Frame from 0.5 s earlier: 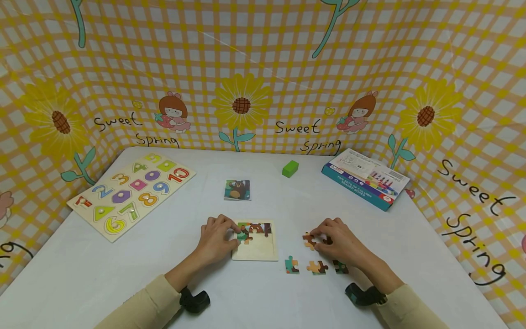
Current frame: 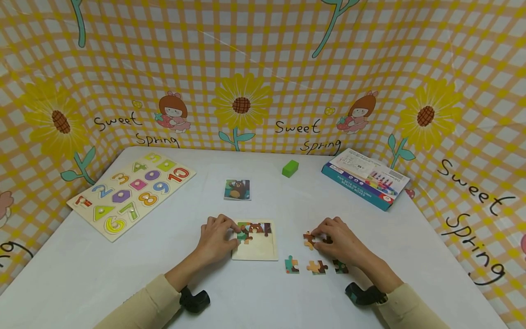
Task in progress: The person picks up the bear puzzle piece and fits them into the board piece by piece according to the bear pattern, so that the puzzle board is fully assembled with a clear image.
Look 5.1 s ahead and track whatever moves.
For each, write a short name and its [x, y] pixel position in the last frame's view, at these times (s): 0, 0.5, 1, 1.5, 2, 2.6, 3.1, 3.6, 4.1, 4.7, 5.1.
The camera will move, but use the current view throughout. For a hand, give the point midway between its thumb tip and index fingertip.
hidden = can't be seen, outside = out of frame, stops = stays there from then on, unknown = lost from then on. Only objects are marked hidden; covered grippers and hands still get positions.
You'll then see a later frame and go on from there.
brown and tan bear chest puzzle piece: [311, 240] [298, 238] [276, 237] [257, 237] stops
left hand: [252, 236] [253, 236] [253, 236] [253, 236] [253, 236] [255, 236] [264, 236] stops
right hand: [327, 239] [314, 237] [293, 235] [276, 235] [273, 235] [272, 236] [272, 235] [273, 236] [274, 237] [285, 234] [310, 234]

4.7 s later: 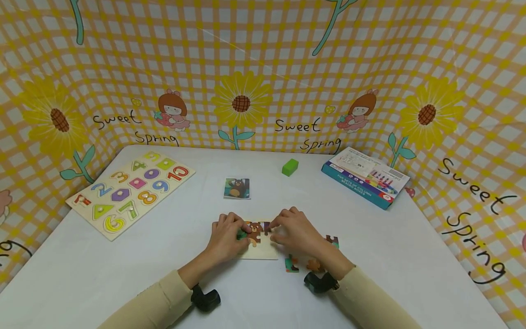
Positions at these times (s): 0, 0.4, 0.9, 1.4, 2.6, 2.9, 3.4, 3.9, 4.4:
dark brown and teal edge puzzle piece: [332, 240] [332, 240] [331, 240] [331, 240] [317, 236] [299, 232] [276, 233] [267, 235] [266, 236]
right hand: [284, 233] [309, 233] [338, 237] [349, 241] [335, 236] [317, 232] [296, 233] [286, 235] [284, 237]

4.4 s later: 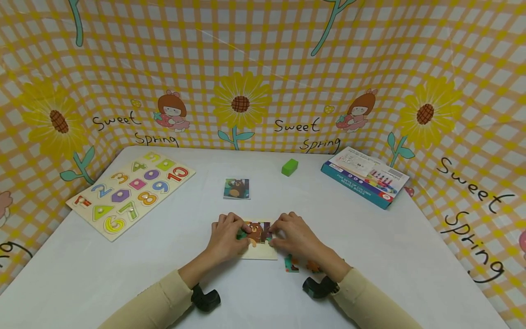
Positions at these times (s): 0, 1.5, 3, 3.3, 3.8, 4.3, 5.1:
left hand: [262, 236] [273, 236] [252, 244] stops
right hand: [284, 237] [284, 237] [284, 237] [284, 237] [293, 242] [305, 257] [309, 265]

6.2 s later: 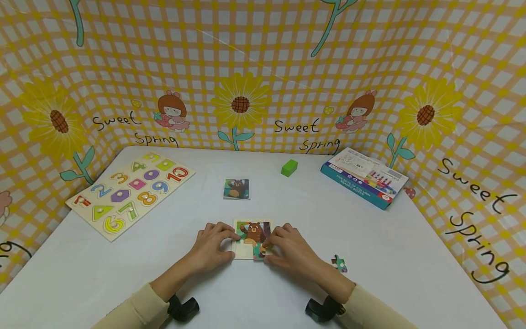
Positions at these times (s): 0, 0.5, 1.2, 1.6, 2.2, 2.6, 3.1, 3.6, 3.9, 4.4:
teal and tan corner puzzle piece: [260, 250] [246, 247] stops
right hand: [279, 252] [265, 247] [262, 247] [261, 247] [261, 247] [261, 248] [263, 242] [264, 239] [264, 239] [261, 242]

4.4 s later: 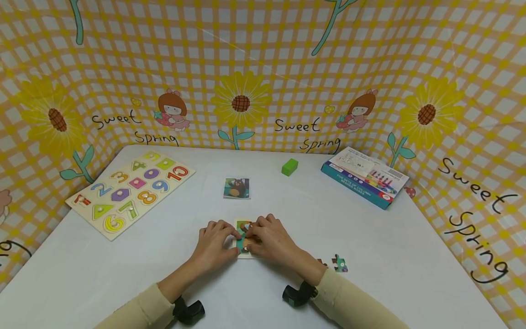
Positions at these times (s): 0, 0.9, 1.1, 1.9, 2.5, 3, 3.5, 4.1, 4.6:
tan and brown bear belly puzzle piece: [322, 263] hidden hidden [316, 265] [316, 266] [306, 262] [277, 251] [257, 246] [253, 246]
right hand: [261, 241] [272, 238] [285, 238] [328, 264] [331, 265] [323, 260] [295, 250] [275, 246] [272, 247]

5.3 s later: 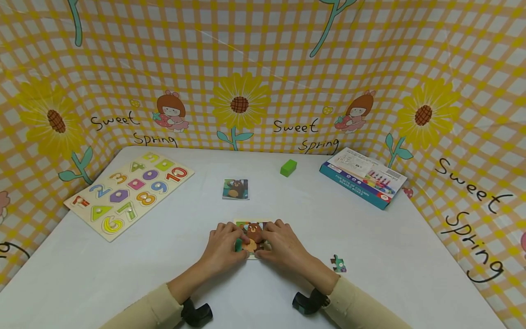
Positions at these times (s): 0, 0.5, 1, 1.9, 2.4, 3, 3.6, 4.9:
green and purple corner puzzle piece: [339, 264] [339, 264] [339, 264] [339, 264] [339, 264] [339, 264] [339, 264] [282, 249]
right hand: [271, 247] [272, 246] [273, 248] [289, 245] [323, 252] [348, 262] [353, 264] [299, 249]

